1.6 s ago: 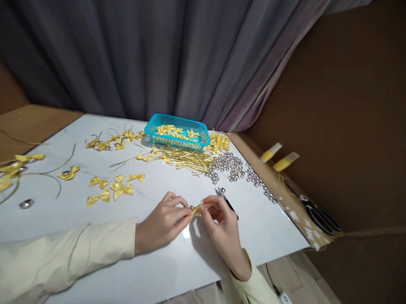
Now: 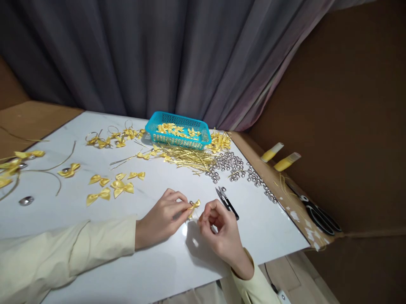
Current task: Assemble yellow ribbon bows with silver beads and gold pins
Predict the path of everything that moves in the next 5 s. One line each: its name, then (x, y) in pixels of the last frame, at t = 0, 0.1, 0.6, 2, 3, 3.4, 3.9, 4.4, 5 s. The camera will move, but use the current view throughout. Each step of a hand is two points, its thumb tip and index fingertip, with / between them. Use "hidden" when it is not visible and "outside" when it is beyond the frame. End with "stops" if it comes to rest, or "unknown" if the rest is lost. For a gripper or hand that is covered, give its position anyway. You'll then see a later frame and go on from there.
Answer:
yellow ribbon bow with silver bead and gold tie: (193, 207) (193, 208) (197, 212) (194, 206) (193, 204) (192, 201) (193, 201) (197, 199) (198, 199)
right hand: (200, 222)/(207, 220) (201, 220)/(208, 219) (204, 207)/(211, 205) (204, 221)/(202, 213) (203, 206)/(204, 214) (192, 212)/(201, 205) (193, 212)/(188, 213) (195, 209)/(193, 226) (197, 207)/(194, 215)

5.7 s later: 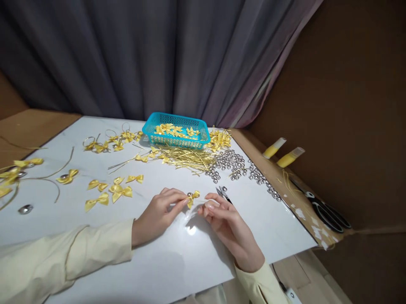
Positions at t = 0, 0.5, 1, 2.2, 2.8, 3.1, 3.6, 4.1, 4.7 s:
yellow ribbon bow with silver bead and gold tie: (192, 198) (189, 194) (181, 193) (186, 200) (188, 200) (190, 202) (191, 204) (189, 200) (189, 200)
left hand: (186, 201)/(190, 205) (186, 193)/(187, 201) (181, 188)/(175, 198) (188, 194)/(187, 203) (187, 199)/(189, 209) (187, 202)/(189, 211) (189, 209)/(193, 214) (187, 204)/(190, 209) (184, 201)/(189, 206)
right hand: (208, 205)/(208, 199) (204, 207)/(202, 205) (202, 223)/(202, 229) (201, 227)/(199, 238) (184, 210)/(182, 214) (185, 209)/(182, 217) (185, 211)/(184, 226) (197, 206)/(199, 203) (196, 206)/(196, 207)

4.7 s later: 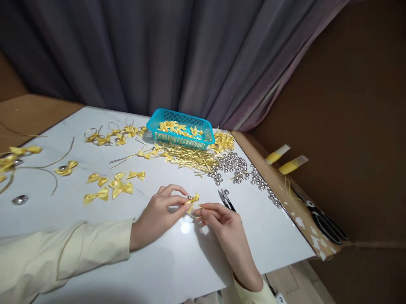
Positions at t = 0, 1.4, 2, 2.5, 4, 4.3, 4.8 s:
yellow ribbon bow with silver bead and gold tie: (192, 201) (195, 211) (195, 210) (196, 213) (193, 208) stops
left hand: (186, 202)/(191, 207) (190, 212)/(193, 221) (191, 211)/(194, 218) (191, 214)/(195, 222) (189, 210)/(191, 215) (189, 207)/(191, 212) (187, 208)/(192, 212)
right hand: (200, 208)/(199, 209) (205, 209)/(200, 204) (207, 222)/(202, 216) (203, 227)/(193, 236) (202, 222)/(203, 223) (200, 222)/(202, 218) (191, 215)/(194, 220)

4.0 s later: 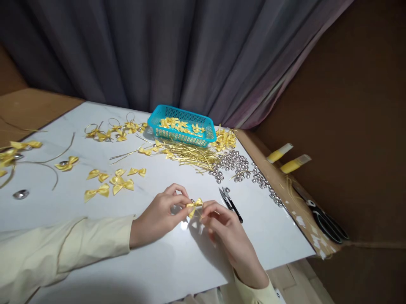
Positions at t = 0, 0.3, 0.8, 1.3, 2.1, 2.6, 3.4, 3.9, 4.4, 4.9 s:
yellow ribbon bow with silver bead and gold tie: (194, 205) (194, 202) (194, 203) (197, 203) (199, 203) (199, 202) (198, 201) (195, 196) (193, 212) (199, 207)
left hand: (190, 207)/(192, 213) (190, 205)/(192, 210) (188, 205)/(193, 209) (191, 205)/(196, 210) (192, 207)/(199, 208) (189, 206)/(200, 209) (189, 202)/(196, 204) (190, 199)/(192, 206) (193, 208)/(189, 212) (203, 207)/(195, 205)
right hand: (203, 220)/(204, 221) (201, 220)/(203, 216) (192, 213)/(195, 217) (192, 213)/(190, 226) (195, 210)/(195, 225) (203, 216)/(205, 221) (206, 208)/(205, 218) (206, 207)/(205, 216) (227, 200)/(215, 203) (223, 197)/(220, 183)

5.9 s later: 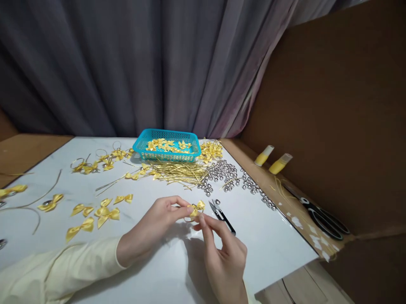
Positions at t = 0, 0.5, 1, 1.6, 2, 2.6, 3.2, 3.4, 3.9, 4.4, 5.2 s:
left hand: (197, 207)/(196, 216) (195, 210)/(194, 217) (196, 211)/(197, 217) (199, 215)/(194, 210) (197, 211)/(192, 206) (197, 211)/(190, 204) (196, 212)/(188, 205) (198, 213)/(189, 206) (194, 209)/(187, 202) (195, 209)/(187, 202) (195, 212)/(187, 207)
right hand: (205, 225)/(199, 220) (202, 227)/(191, 224) (201, 223)/(196, 221) (202, 224)/(192, 220) (201, 224)/(194, 219) (196, 223)/(195, 213) (195, 219)/(189, 227) (193, 222)/(186, 235) (196, 221)/(190, 223) (194, 224)/(188, 232) (195, 218)/(188, 227)

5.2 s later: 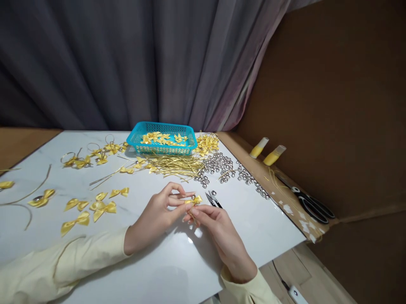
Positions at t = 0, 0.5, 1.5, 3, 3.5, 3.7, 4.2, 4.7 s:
yellow ribbon bow with silver bead and gold tie: (193, 200) (193, 201) (190, 207) (195, 215) (192, 210) (190, 208) (190, 210) (192, 211)
left hand: (192, 202)/(184, 197) (192, 203)/(184, 198) (182, 209)/(188, 213) (184, 219)/(189, 233) (186, 212)/(180, 225) (186, 210)/(180, 221) (183, 212)/(181, 224) (182, 215)/(182, 227)
right hand: (192, 208)/(185, 216) (190, 210)/(185, 215) (191, 215)/(189, 218) (204, 214)/(199, 218) (200, 231)/(196, 235) (198, 226)/(195, 227) (194, 215)/(194, 218) (201, 212)/(195, 213)

